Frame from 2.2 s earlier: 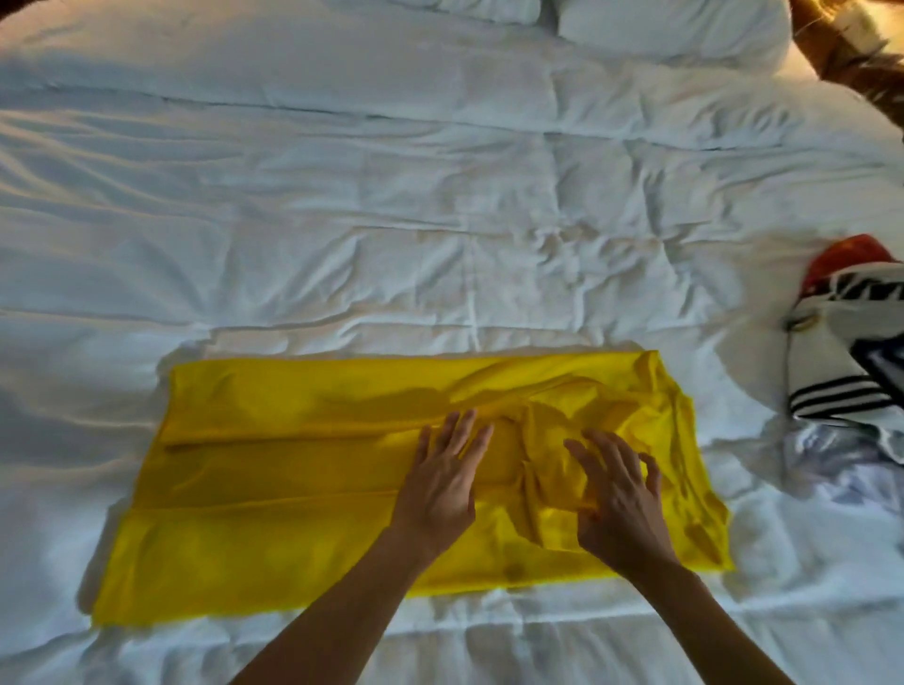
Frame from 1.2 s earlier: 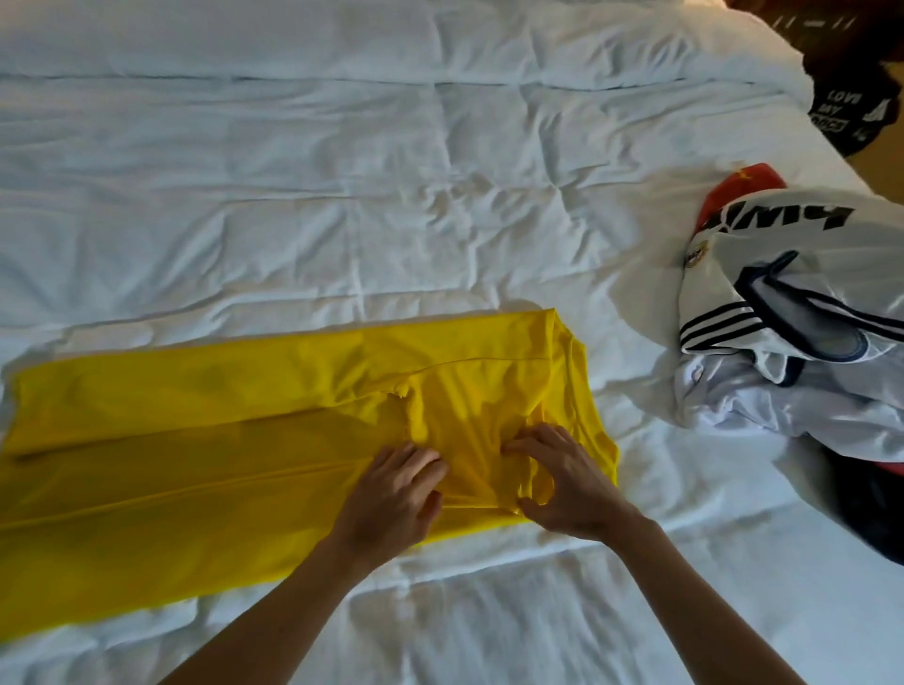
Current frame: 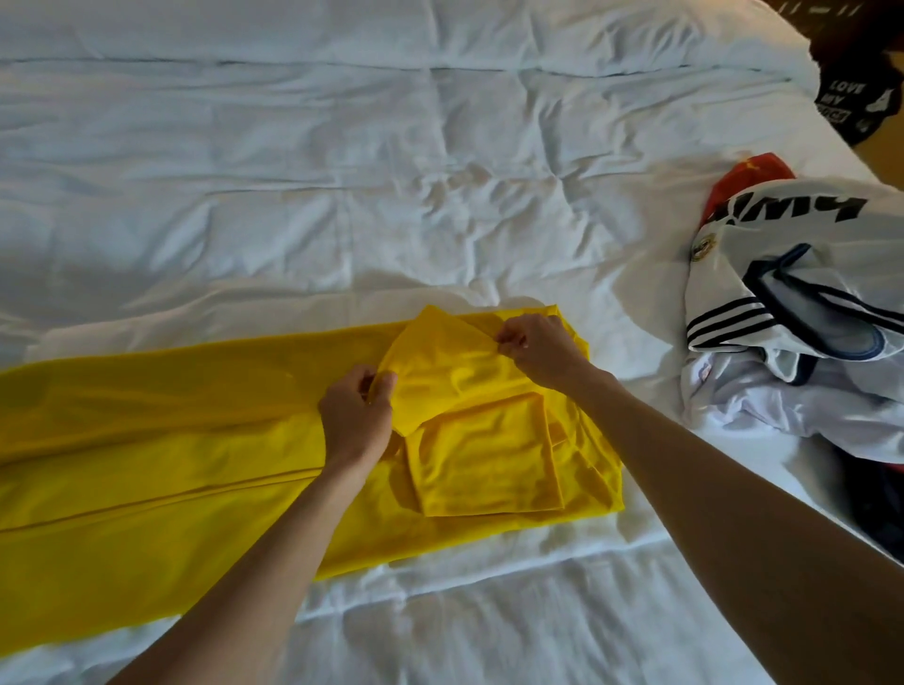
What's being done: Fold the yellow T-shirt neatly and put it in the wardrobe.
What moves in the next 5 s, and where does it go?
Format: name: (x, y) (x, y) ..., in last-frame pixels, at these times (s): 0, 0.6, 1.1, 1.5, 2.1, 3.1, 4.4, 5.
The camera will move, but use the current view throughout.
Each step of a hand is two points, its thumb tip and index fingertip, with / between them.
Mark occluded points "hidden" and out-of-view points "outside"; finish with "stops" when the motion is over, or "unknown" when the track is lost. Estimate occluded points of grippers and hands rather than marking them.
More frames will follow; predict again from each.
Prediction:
yellow T-shirt: (282, 466) (283, 462) (288, 461) (295, 456) (286, 461) (297, 454) (389, 442) (390, 443)
left hand: (386, 371)/(385, 384) (411, 383)/(377, 374) (407, 409)/(387, 385) (442, 407)/(424, 370) (436, 427)/(419, 388) (38, 393)/(63, 353) (264, 363)/(265, 349) (245, 348)/(248, 325)
right hand: (505, 349)/(498, 346) (517, 372)/(523, 371) (535, 362)/(539, 365) (453, 401)/(442, 361) (455, 397)/(450, 357) outside (256, 494)/(307, 485) (277, 566)/(317, 493)

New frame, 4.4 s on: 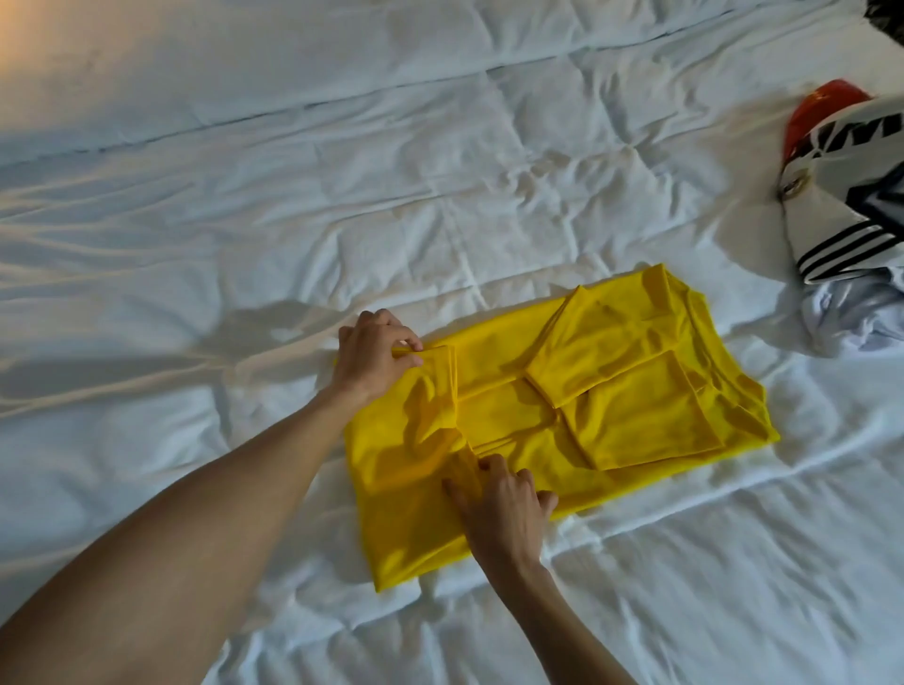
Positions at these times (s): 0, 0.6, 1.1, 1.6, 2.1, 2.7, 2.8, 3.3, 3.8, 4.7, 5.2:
yellow T-shirt: (551, 410) (555, 409) (554, 409) (534, 434) (602, 404) (615, 396) (617, 398) (578, 402) (567, 450) (627, 411) (697, 298)
left hand: (423, 359)/(420, 347) (407, 349)/(403, 328) (342, 393)/(358, 387) (335, 399)/(314, 398) (622, 295)/(612, 288) (643, 292)/(605, 274) (619, 297)/(578, 284) (498, 357)/(479, 361) (521, 405)/(487, 343) (662, 322)/(642, 298) (624, 259)/(618, 226)
right hand: (453, 468)/(484, 458) (484, 526)/(500, 461) (358, 602)/(399, 575) (364, 562)/(369, 586) (704, 435)/(684, 447) (700, 442)/(768, 433) (682, 456)/(714, 453) (626, 474)/(622, 480) (659, 467)/(677, 498) (730, 422)/(739, 450) (699, 394)/(720, 394)

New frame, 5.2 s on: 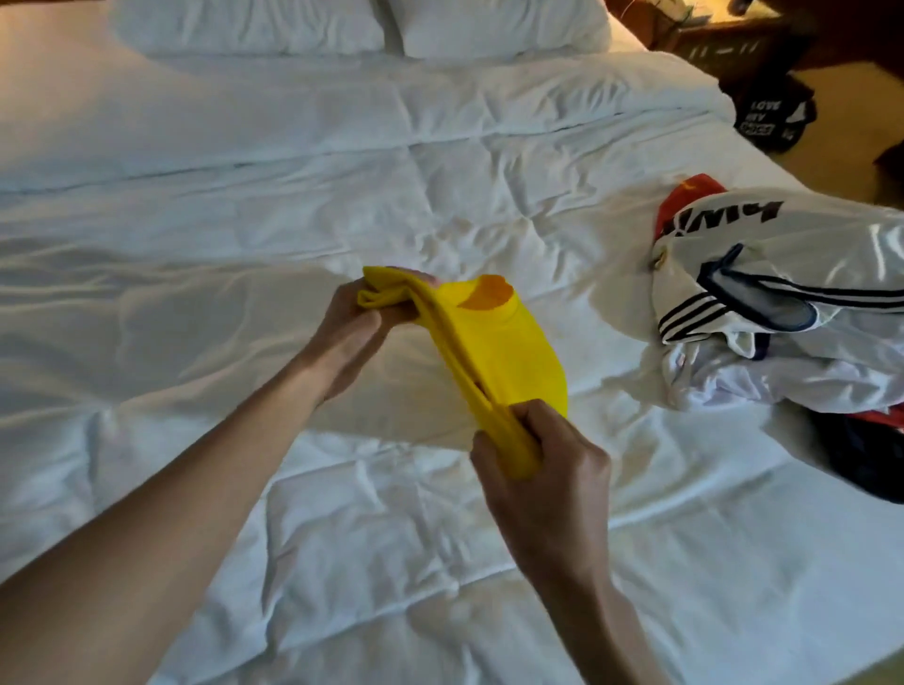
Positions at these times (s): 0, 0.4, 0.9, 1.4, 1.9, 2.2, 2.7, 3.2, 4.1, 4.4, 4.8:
yellow T-shirt: (487, 353) (368, 502) (304, 546) (300, 548) (296, 551) (298, 550) (301, 552) (299, 535) hidden hidden hidden
left hand: (426, 317)/(437, 289) (217, 502)/(251, 477) (184, 558)/(183, 572) (169, 566)/(169, 580) (145, 584)/(150, 594) (161, 602)/(174, 618) (159, 574)/(169, 588) (186, 507)/(197, 495) unknown
right hand: (481, 439)/(500, 438) (275, 661)/(286, 641) (395, 511)/(428, 496) (404, 485)/(420, 485) (408, 491)/(407, 527) (395, 521)/(424, 566) (385, 501)/(426, 494) (377, 466)/(387, 477) unknown

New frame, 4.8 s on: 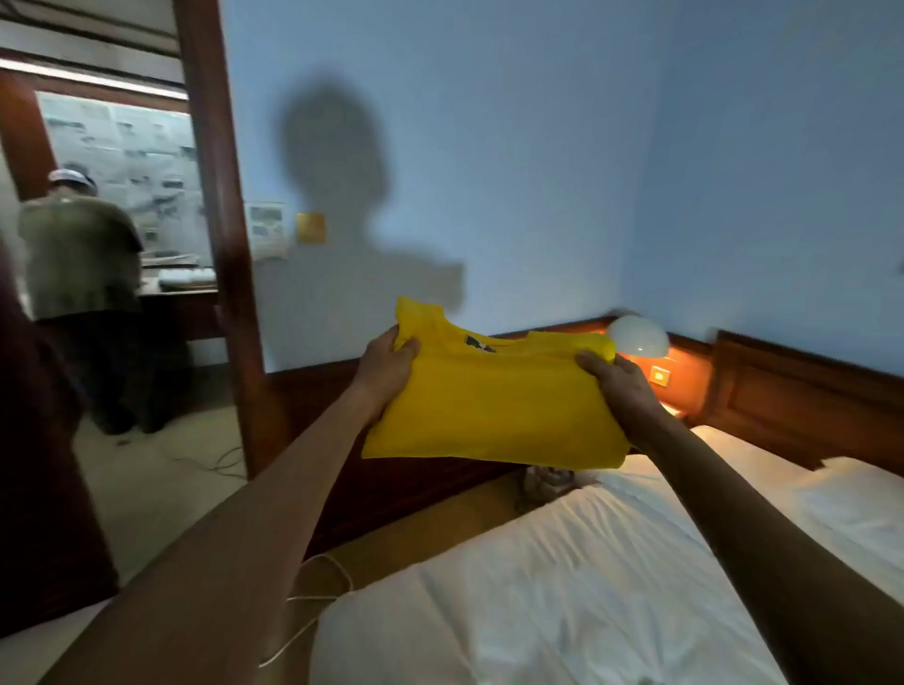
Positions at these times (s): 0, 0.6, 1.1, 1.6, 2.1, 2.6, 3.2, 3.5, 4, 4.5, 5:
yellow T-shirt: (501, 395) outside outside hidden hidden hidden hidden hidden hidden hidden hidden
left hand: (416, 336)/(415, 325) outside outside unknown
right hand: (578, 354)/(575, 359) outside outside unknown

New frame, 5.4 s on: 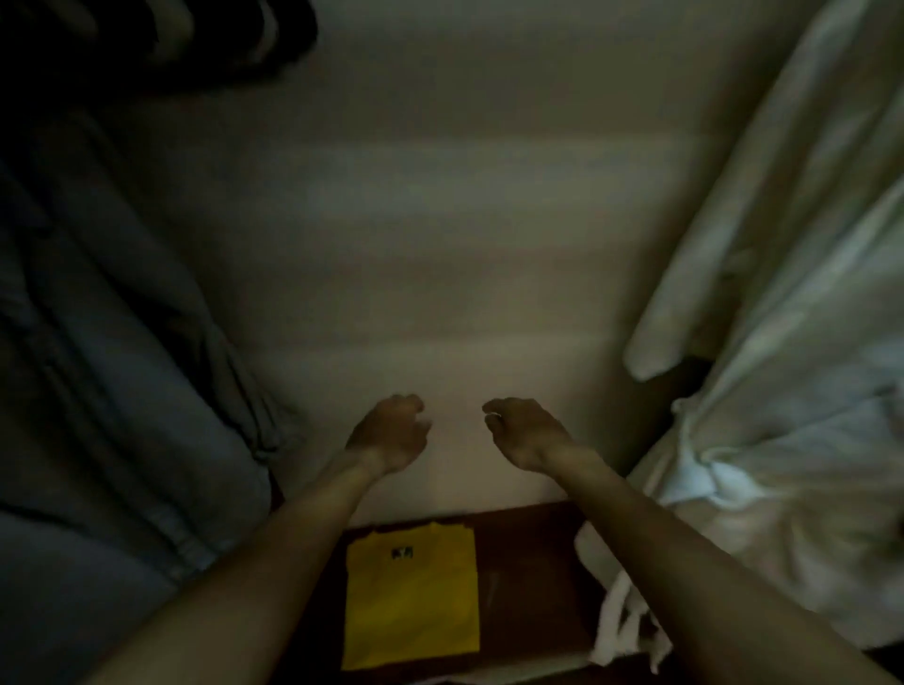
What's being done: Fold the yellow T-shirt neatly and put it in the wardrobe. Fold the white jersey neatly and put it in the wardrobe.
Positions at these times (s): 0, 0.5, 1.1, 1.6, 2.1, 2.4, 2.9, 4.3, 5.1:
left hand: (426, 416)/(419, 407) (694, 326)/(684, 322) unknown
right hand: (490, 412)/(486, 405) outside/(887, 371) unknown

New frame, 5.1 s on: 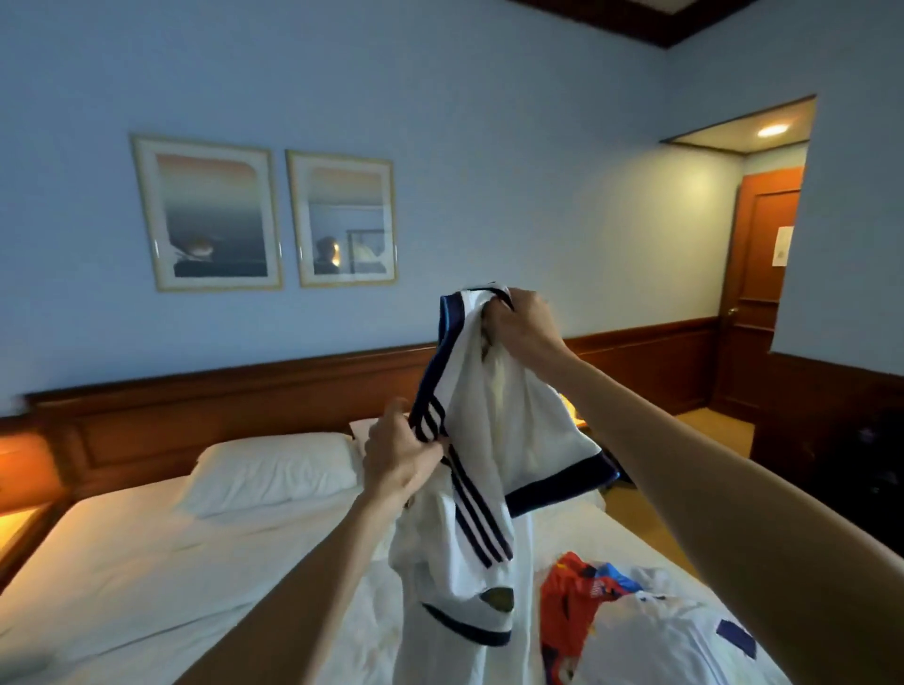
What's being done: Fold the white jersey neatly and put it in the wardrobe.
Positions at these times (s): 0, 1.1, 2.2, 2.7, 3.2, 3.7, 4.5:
white jersey with navy trim: (480, 501) (342, 522) (224, 554) (196, 567) (265, 545) (227, 573) (220, 666)
left hand: (442, 437)/(417, 415) (221, 324)/(209, 331) outside (14, 342)/outside (4, 361)/(2, 360) outside outside
right hand: (500, 305)/(496, 323) (464, 309)/(457, 318) (307, 313)/(301, 328) (319, 303)/(318, 318) (329, 298)/(337, 323) (334, 323)/(341, 340) (328, 434)/(331, 429)

